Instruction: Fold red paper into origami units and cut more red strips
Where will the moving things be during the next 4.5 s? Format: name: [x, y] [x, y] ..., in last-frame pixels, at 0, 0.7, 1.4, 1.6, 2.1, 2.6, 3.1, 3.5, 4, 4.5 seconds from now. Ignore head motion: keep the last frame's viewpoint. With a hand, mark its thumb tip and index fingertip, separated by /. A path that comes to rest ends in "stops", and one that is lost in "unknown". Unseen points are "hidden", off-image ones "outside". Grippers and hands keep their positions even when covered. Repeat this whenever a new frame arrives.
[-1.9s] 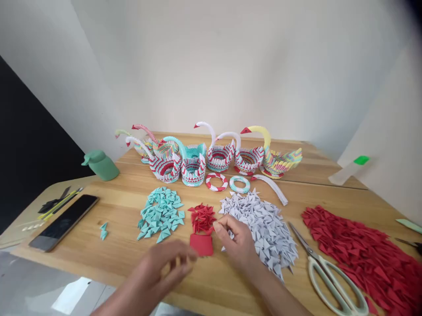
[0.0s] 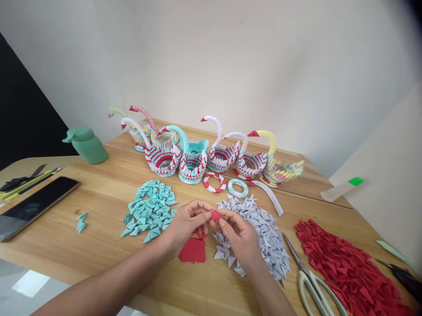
left hand: [214, 212]/[210, 211] [212, 221]/[217, 216] [211, 219]/[217, 224] [211, 221]/[216, 227] [211, 221]/[214, 228] [212, 222]/[216, 226] [212, 224]/[221, 220] [207, 217]/[210, 213] [210, 222]/[214, 219] [209, 222]/[217, 213]

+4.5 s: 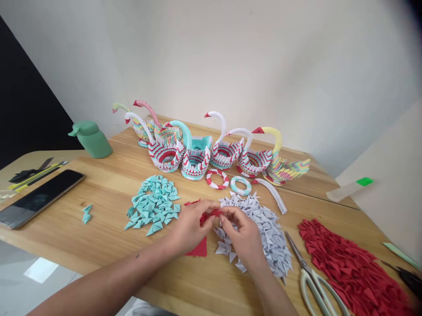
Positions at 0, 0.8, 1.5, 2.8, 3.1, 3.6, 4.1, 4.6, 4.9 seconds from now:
small red paper piece: [216, 212] [227, 212] [221, 211] [217, 217] stops
left hand: [211, 217]/[220, 209] [222, 220]/[229, 217] [216, 210]/[220, 215] [218, 209]/[213, 217] [216, 210]/[218, 212] [218, 212]/[213, 218] stops
right hand: [221, 216]/[218, 213] [232, 214]/[230, 198] [222, 216]/[219, 206] [219, 214]/[217, 215] [220, 214]/[219, 215] [219, 215]/[217, 218] [221, 214]/[220, 217] [221, 215]/[218, 218] [220, 216]/[218, 219]

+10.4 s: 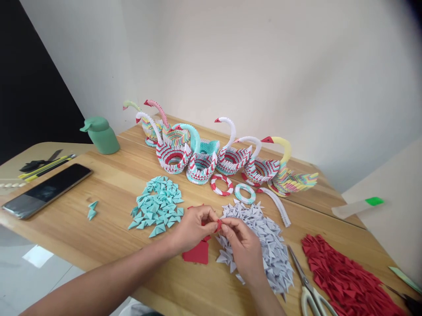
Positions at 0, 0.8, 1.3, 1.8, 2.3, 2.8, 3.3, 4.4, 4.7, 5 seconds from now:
small red paper piece: [219, 226] [226, 220] [223, 226] [222, 226] [220, 228] [222, 230] [225, 226] [224, 222] [225, 225] [226, 228]
left hand: [218, 225]/[215, 226] [225, 224]/[224, 217] [221, 228]/[222, 230] [223, 220]/[220, 229] [219, 222]/[218, 231] [222, 222]/[222, 231] [224, 228]/[223, 236] [224, 224]/[226, 228] [224, 228]/[229, 227] [227, 229]/[231, 229]
right hand: [223, 225]/[219, 224] [229, 222]/[225, 221] [227, 223]/[223, 223] [227, 223]/[220, 219] [225, 226]/[218, 226] [228, 224]/[224, 226] [230, 225]/[227, 226] [232, 227]/[227, 219] [230, 227]/[227, 227] [230, 227]/[228, 230]

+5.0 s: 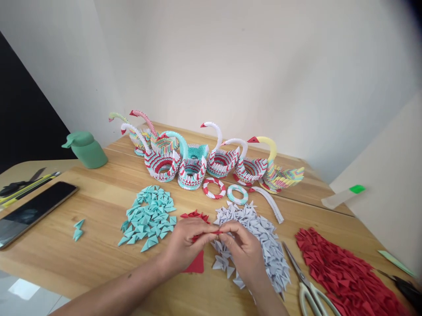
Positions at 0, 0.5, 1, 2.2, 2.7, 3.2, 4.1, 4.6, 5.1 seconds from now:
small red paper piece: [217, 233] [215, 232] [217, 230] [236, 242] [234, 246] [234, 241] [236, 243] [230, 235] [232, 236]
scissors with cream handles: [307, 285] [307, 285] [307, 285] [283, 310] [262, 300] [259, 295] [255, 287] [255, 286] [260, 291]
left hand: [218, 234]/[222, 233] [215, 229]/[213, 238] [217, 228]/[221, 230] [236, 236]/[238, 241] [235, 234]/[237, 239] [234, 234]/[237, 238] [236, 236]/[239, 242] [229, 227]/[234, 231] [230, 230]/[235, 235]
right hand: [221, 231]/[219, 234] [222, 232]/[218, 234] [222, 231]/[218, 230] outside/[299, 313] outside/[264, 297] unknown

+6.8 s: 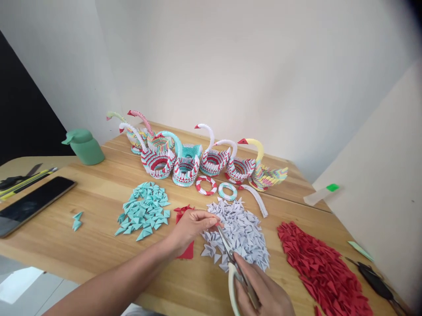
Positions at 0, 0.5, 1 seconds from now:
small red paper piece: [218, 226] [212, 216] [213, 220]
left hand: [218, 219]/[222, 222] [210, 210]/[214, 214] [213, 214]/[216, 220]

